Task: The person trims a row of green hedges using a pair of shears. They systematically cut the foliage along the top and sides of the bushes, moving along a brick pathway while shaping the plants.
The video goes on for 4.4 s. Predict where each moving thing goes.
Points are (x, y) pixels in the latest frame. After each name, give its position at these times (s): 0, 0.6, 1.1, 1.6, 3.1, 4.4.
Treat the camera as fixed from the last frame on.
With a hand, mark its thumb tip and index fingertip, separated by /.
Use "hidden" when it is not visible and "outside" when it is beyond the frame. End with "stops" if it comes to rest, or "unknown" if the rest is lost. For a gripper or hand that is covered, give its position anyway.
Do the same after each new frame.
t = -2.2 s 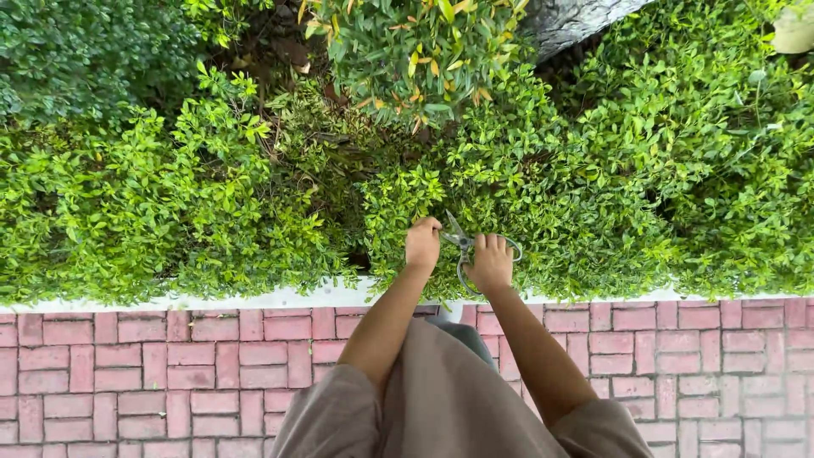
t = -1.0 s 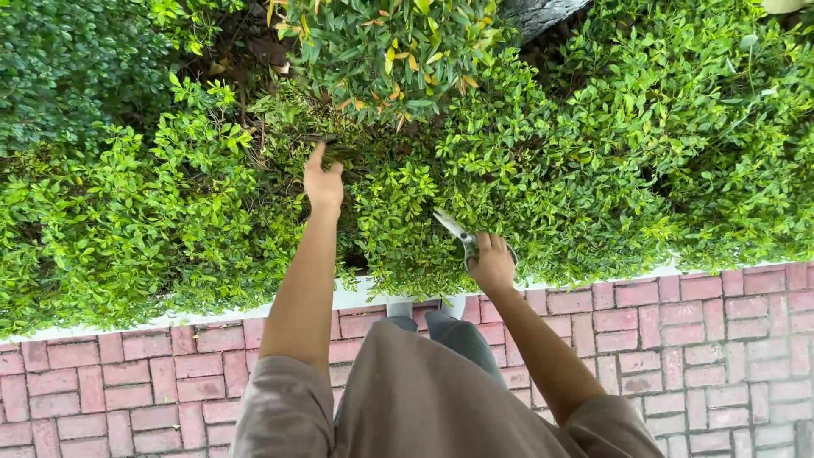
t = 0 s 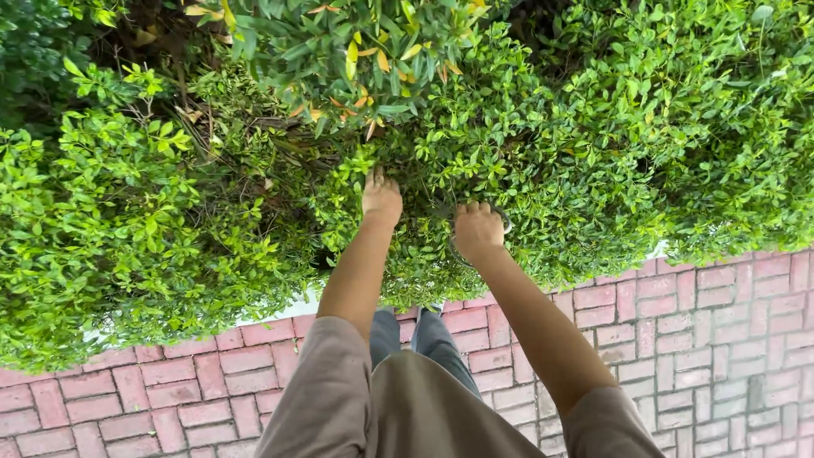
metal garden shears: (458, 216) (468, 228) (456, 216) (428, 231) (419, 241) (442, 240)
left hand: (392, 193)/(394, 178) (440, 189)/(432, 177) (413, 194)/(412, 192) (378, 171)/(377, 173) (414, 187)/(410, 185) (318, 128)/(317, 125)
right hand: (462, 234)/(468, 213) (468, 247)/(476, 224) (462, 228)/(467, 206) (424, 246)/(432, 237) (428, 237)/(406, 246) (436, 237)/(424, 243)

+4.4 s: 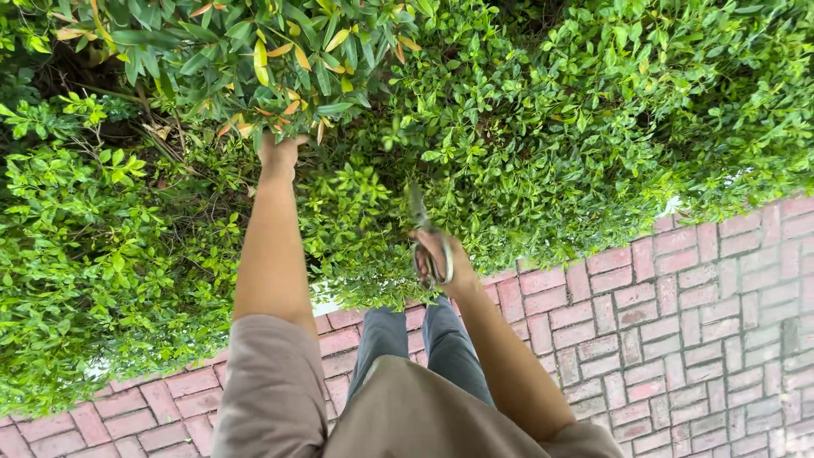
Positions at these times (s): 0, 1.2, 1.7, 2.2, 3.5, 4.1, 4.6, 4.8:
metal garden shears: (425, 234) (571, 276) (583, 269) (556, 235) (521, 245) (537, 257) (516, 260) (517, 268)
left hand: (290, 127)/(289, 124) (482, 262)/(491, 261) (510, 231)/(507, 230) (496, 240)/(490, 238) (461, 254)/(456, 253) (479, 270)/(475, 277) (455, 268)/(454, 270) (431, 293)/(430, 298)
right hand: (417, 232)/(407, 239) (560, 294)/(579, 266) (580, 289)/(594, 258) (563, 245)/(562, 219) (527, 253)/(521, 235) (549, 264)/(539, 243) (532, 264)/(520, 249) (529, 273)/(517, 255)

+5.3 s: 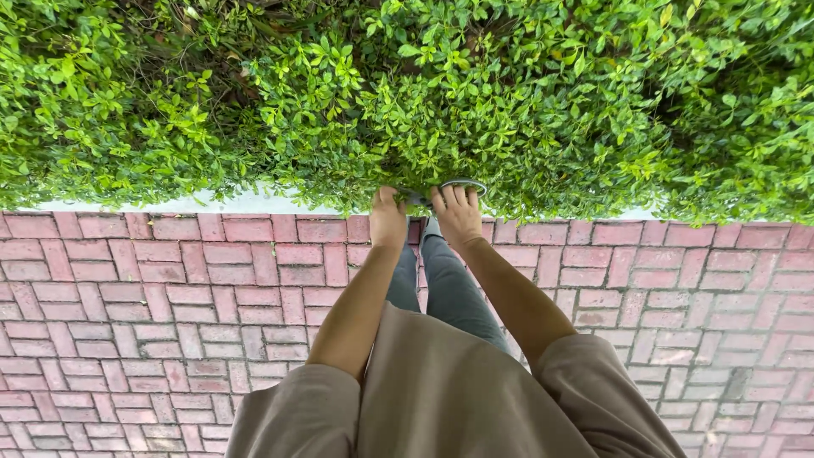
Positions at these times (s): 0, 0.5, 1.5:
metal garden shears: (430, 197) (434, 195) (422, 221)
left hand: (401, 203)/(392, 190) (398, 169)/(397, 167) (374, 206)/(379, 206)
right hand: (440, 207)/(434, 186) (443, 207)/(444, 186) (409, 225)/(415, 217)

